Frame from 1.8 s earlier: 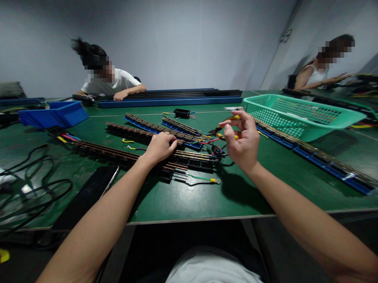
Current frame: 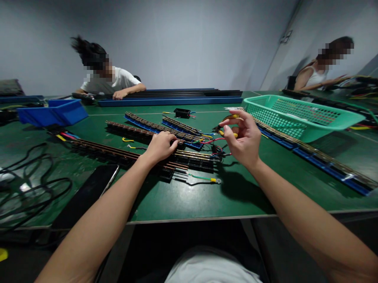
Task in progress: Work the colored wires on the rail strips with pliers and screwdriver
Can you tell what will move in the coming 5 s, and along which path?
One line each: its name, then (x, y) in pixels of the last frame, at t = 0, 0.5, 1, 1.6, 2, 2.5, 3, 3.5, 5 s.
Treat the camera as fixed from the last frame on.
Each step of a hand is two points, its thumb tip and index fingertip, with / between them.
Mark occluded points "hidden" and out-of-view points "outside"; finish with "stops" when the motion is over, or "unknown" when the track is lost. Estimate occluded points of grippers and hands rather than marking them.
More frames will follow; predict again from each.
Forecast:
yellow-handled needle-nose pliers: (224, 128) (215, 149) (207, 158) (206, 163) (206, 159) (206, 160) (205, 159) (217, 170) (240, 176)
left hand: (177, 141)/(176, 142) (177, 141)/(176, 142) (177, 141)/(176, 142) (177, 142)/(176, 141) (177, 142)/(176, 142) (177, 142)/(176, 142) (177, 142)/(177, 142) (177, 142)/(177, 142) (188, 156)/(178, 142)
right hand: (223, 127)/(228, 114) (229, 133)/(220, 124) (210, 136)/(209, 135) (198, 174)/(197, 151) (199, 146)/(203, 151) (200, 140)/(204, 147) (208, 155)/(205, 144) (220, 174)/(217, 153) (235, 183)/(232, 169)

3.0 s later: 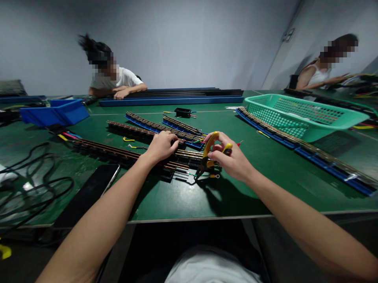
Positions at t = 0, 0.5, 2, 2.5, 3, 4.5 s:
yellow-handled needle-nose pliers: (206, 159) (218, 170) (241, 176) (246, 169) (277, 157) (192, 160)
left hand: (178, 142)/(177, 141) (178, 141)/(177, 141) (189, 156)/(179, 141) (189, 155)/(179, 142) (189, 156)/(179, 142) (181, 146)/(177, 143)
right hand: (209, 154)/(206, 144) (221, 174)/(218, 152) (236, 183)/(233, 169) (241, 170)/(252, 162) (278, 161)/(304, 138) (202, 167)/(183, 160)

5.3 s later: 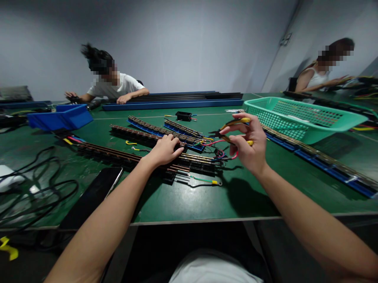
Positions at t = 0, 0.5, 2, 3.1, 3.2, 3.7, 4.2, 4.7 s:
yellow-handled needle-nose pliers: (229, 133) (226, 136) (221, 140) (222, 136) stops
right hand: (229, 137)/(233, 118) (227, 141)/(226, 123) (222, 145)/(217, 133) (224, 138)/(221, 126) (224, 138)/(222, 126) (228, 134)/(233, 123) (226, 135)/(231, 124) (225, 136)/(230, 124)

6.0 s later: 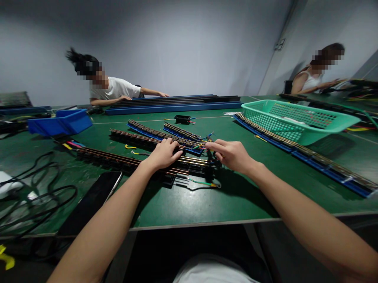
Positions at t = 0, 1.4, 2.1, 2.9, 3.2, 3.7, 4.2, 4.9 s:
yellow-handled needle-nose pliers: (210, 147) (214, 139) (213, 140) (218, 140) (216, 141) (217, 141) (217, 140) (196, 160)
right hand: (220, 151)/(205, 146) (212, 145)/(212, 131) (214, 143)/(213, 134) (224, 141)/(226, 124) (221, 144)/(220, 129) (221, 142)/(223, 129) (220, 143)/(224, 126) (202, 174)/(189, 176)

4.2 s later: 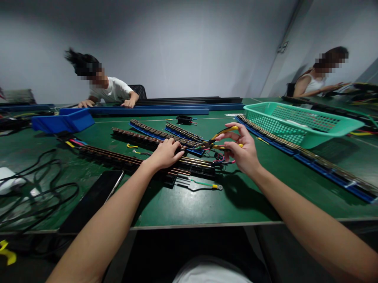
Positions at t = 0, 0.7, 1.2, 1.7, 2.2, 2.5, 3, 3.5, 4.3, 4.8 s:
yellow-handled needle-nose pliers: (219, 141) (198, 160) (198, 160) (213, 152) (218, 146) stops
right hand: (223, 144)/(227, 127) (203, 175)/(190, 176) (205, 173)/(191, 171) (213, 161)/(210, 151) (217, 153)/(218, 141) (221, 150)/(222, 136) (227, 146)/(231, 133) (226, 149)/(226, 137) (224, 146)/(228, 134) (222, 146)/(227, 133)

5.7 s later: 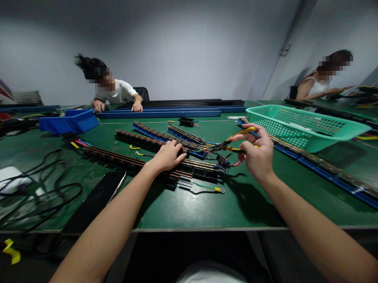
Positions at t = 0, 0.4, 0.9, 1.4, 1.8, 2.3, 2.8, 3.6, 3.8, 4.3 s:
yellow-handled needle-nose pliers: (232, 142) (218, 153) (219, 153) (220, 160) (218, 160) (214, 167) stops
right hand: (239, 146)/(244, 128) (224, 158)/(216, 149) (224, 159)/(216, 149) (230, 150)/(222, 140) (230, 150)/(222, 141) (221, 156)/(216, 147) (223, 154)/(218, 146) stops

